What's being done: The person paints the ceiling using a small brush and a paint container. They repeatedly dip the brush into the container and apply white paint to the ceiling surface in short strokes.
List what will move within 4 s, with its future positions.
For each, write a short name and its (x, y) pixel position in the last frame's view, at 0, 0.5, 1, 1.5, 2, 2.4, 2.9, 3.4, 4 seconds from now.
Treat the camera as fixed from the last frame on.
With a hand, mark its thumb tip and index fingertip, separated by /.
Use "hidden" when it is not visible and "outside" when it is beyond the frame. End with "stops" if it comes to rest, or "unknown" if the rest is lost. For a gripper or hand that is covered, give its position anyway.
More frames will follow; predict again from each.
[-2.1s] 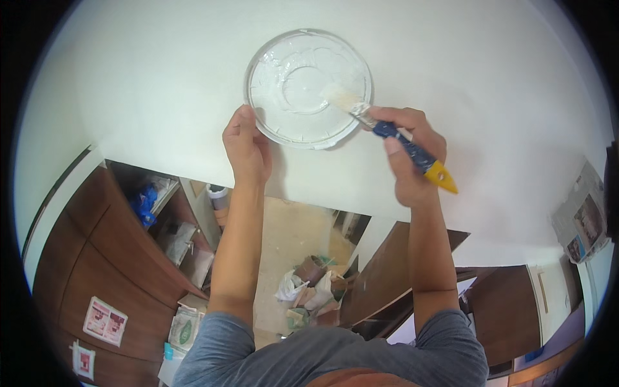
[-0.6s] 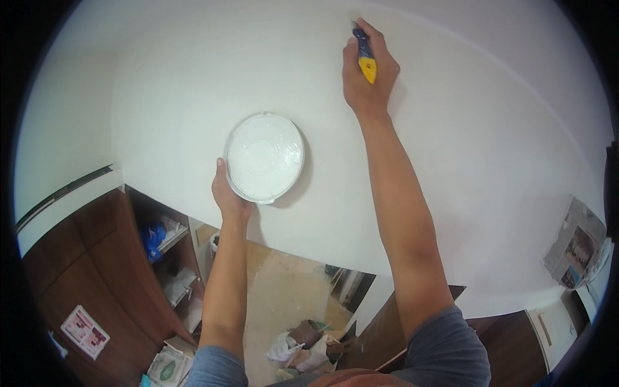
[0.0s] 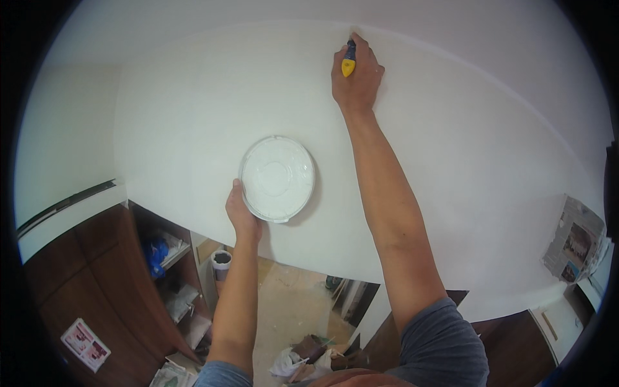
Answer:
paintbrush with blue and yellow handle: (350, 53) (351, 49) (351, 45) (350, 44) (349, 43) (349, 43) (347, 42) (344, 42) (340, 41)

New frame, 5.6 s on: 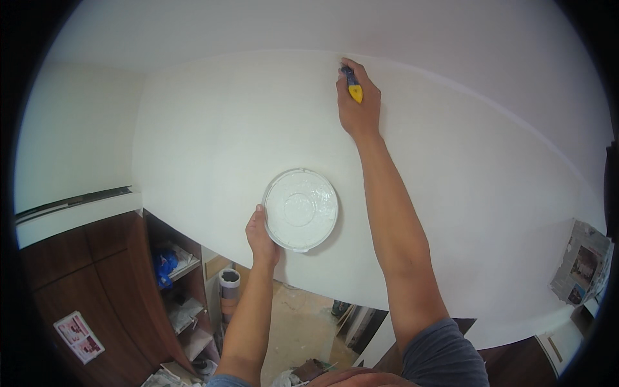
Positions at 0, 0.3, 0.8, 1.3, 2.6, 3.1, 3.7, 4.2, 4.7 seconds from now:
paintbrush with blue and yellow handle: (350, 78) (375, 107) (381, 104) (372, 91) (368, 81) (364, 79) (359, 78) (354, 77) (349, 77)
right hand: (341, 78)/(344, 67) (365, 92)/(370, 82) (365, 96)/(372, 84) (362, 91)/(372, 76) (358, 80)/(368, 73) (355, 78)/(364, 71) (351, 76)/(359, 71) (345, 77)/(354, 71) (340, 76)/(349, 71)

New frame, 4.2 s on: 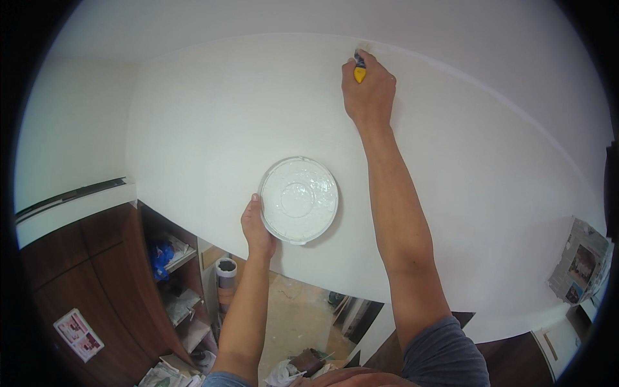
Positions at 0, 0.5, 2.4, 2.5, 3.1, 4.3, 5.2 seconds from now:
round paint-covered plastic lid: (298, 199) (298, 200) (297, 200) (297, 202) (284, 194) (402, 209) (406, 215)
paintbrush with blue and yellow handle: (360, 62) (354, 61) (327, 65) (329, 69) hidden (442, 247) (459, 219)
left hand: (254, 195)/(270, 194) (254, 195)/(269, 195) (252, 196)/(268, 195) (253, 197)/(269, 196) (242, 192)/(257, 187) (359, 192)/(361, 174) (369, 201)/(370, 184)
right hand: (351, 61)/(360, 56) (345, 60)/(355, 55) (319, 70)/(328, 58) (321, 70)/(329, 58) (434, 133)/(440, 111) (441, 252)/(444, 232) (463, 225)/(455, 210)

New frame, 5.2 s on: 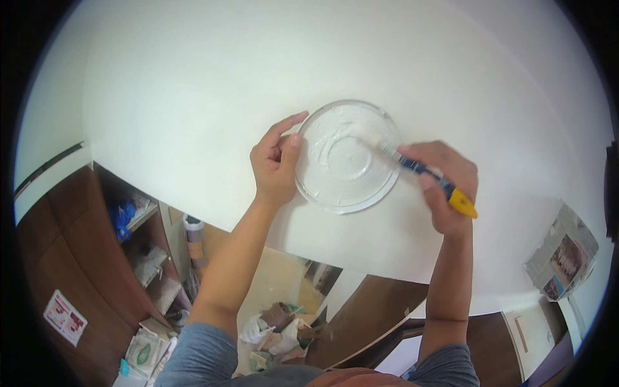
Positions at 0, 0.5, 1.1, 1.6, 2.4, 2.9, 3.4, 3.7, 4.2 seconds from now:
round paint-covered plastic lid: (347, 157) (298, 158) (290, 156) (292, 158) stops
paintbrush with blue and yellow handle: (414, 165) (372, 12) outside outside outside outside outside outside outside
left hand: (296, 136)/(301, 117) (253, 122)/(265, 114) (245, 118)/(256, 121) (247, 120)/(259, 121) (248, 120)/(261, 120) stops
right hand: (419, 174)/(407, 151) (358, 6)/outside outside outside outside outside outside outside outside

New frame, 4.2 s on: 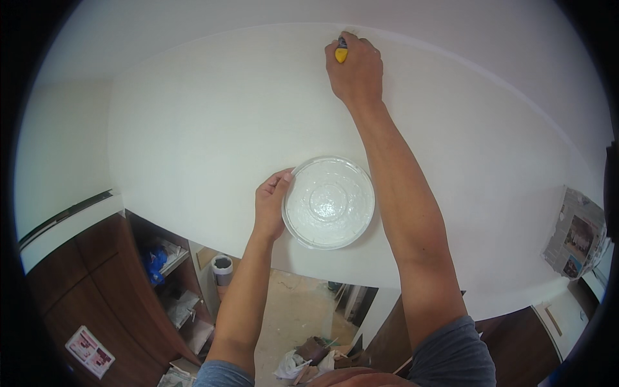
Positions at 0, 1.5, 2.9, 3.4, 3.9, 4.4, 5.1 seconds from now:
paintbrush with blue and yellow handle: (342, 45) (317, 47) (340, 46) (347, 47) (356, 48) (367, 51) (328, 53)
right hand: (333, 44)/(344, 42) (309, 45)/(319, 36) (331, 46)/(343, 40) (338, 46)/(351, 41) (348, 47)/(360, 41) (359, 49)/(370, 44) (319, 53)/(329, 42)

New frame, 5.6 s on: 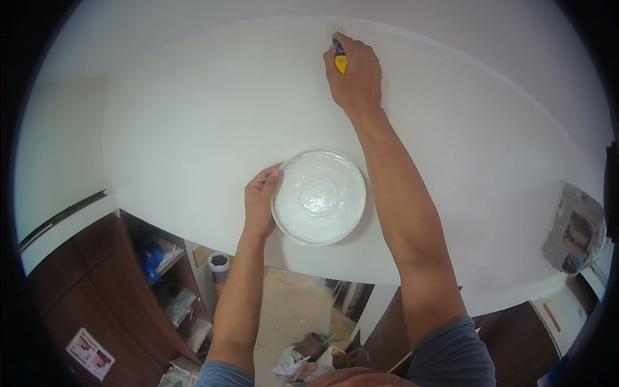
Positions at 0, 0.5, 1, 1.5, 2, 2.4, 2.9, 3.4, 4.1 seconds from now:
round paint-covered plastic lid: (318, 197) (341, 202) (385, 222) (385, 219) (384, 218) (318, 205) stops
paintbrush with blue and yellow handle: (339, 49) (441, 171) (423, 246) (411, 240) (425, 244) (431, 93) (387, 60) (387, 53) (388, 46)
left hand: (275, 169)/(286, 167) (299, 166)/(310, 161) (348, 190)/(351, 181) (348, 191)/(349, 182) (348, 191)/(351, 182) (278, 171)/(288, 167) (274, 172)/(284, 170) stops
right hand: (330, 50)/(337, 38) (435, 165)/(439, 149) (413, 250)/(422, 228) (404, 248)/(411, 227) (419, 245)/(422, 226) (419, 87)/(424, 69) (377, 56)/(387, 42) (378, 51)/(388, 39) (379, 43)/(386, 36)

